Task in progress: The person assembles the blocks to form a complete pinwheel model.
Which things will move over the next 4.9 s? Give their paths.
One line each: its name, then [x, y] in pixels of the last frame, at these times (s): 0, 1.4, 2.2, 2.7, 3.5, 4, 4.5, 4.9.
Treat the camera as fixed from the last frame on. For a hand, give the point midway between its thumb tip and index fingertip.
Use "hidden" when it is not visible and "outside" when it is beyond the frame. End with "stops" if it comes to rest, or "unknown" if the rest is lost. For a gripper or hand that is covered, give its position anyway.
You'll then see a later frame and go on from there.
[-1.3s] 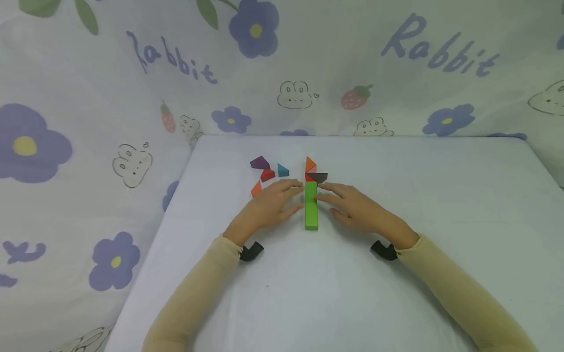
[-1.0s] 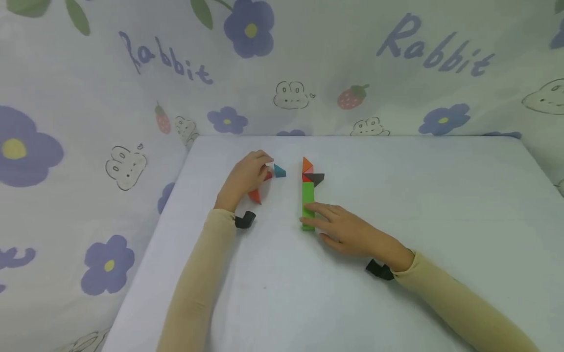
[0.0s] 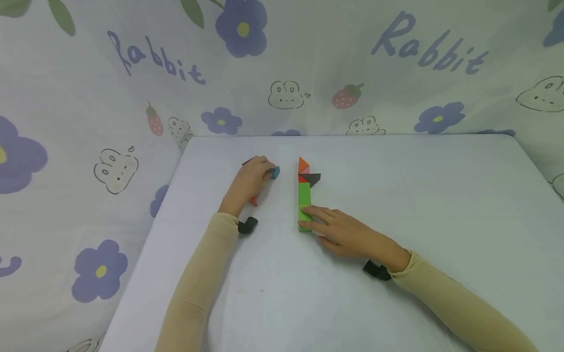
blue block: [274, 172] [286, 173] [295, 169] stops
left hand: [266, 172] [277, 174] [285, 174] [285, 175] [285, 176] [281, 171] [236, 159] [240, 164]

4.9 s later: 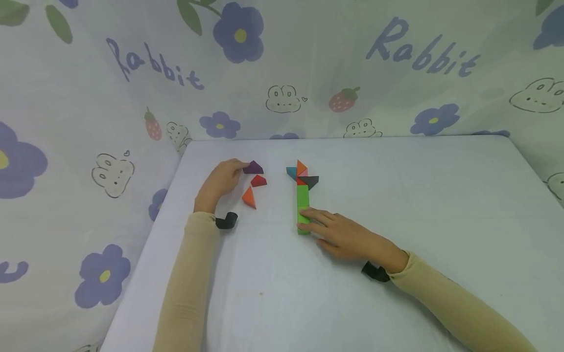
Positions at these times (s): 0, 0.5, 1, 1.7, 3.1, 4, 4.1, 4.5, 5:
purple block: [253, 168] [264, 170] [273, 173] [283, 177] stops
left hand: [239, 168] [251, 170] [258, 174] [269, 177] [274, 178] [267, 173] [259, 171] [241, 183] [245, 194]

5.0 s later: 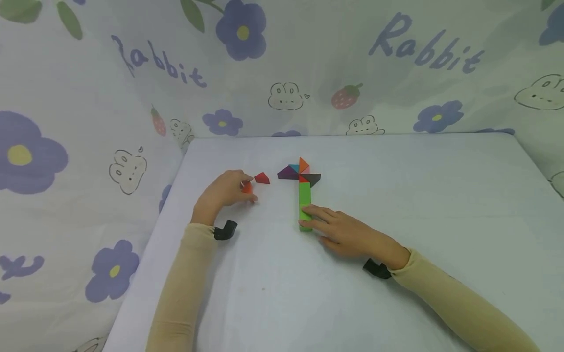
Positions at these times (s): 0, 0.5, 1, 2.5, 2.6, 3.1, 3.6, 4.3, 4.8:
red block: [262, 178] [262, 178] [264, 179] [283, 183] [285, 183] [289, 181] stops
orange triangular block: [248, 190] [239, 186] hidden [237, 185] stops
left hand: [247, 191] [239, 181] [257, 184] [273, 189] [274, 189] [280, 190] stops

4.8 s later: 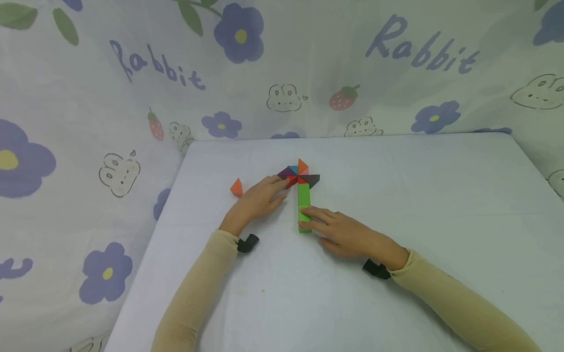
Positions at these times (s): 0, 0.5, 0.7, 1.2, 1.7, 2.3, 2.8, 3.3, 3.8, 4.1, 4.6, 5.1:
orange triangular block: [237, 188] [237, 188] [237, 188] [261, 193] [270, 194] [289, 194] [293, 190] stops
left hand: [281, 189] [231, 183] [228, 190] [254, 197] [264, 203] [278, 207] [283, 203] stops

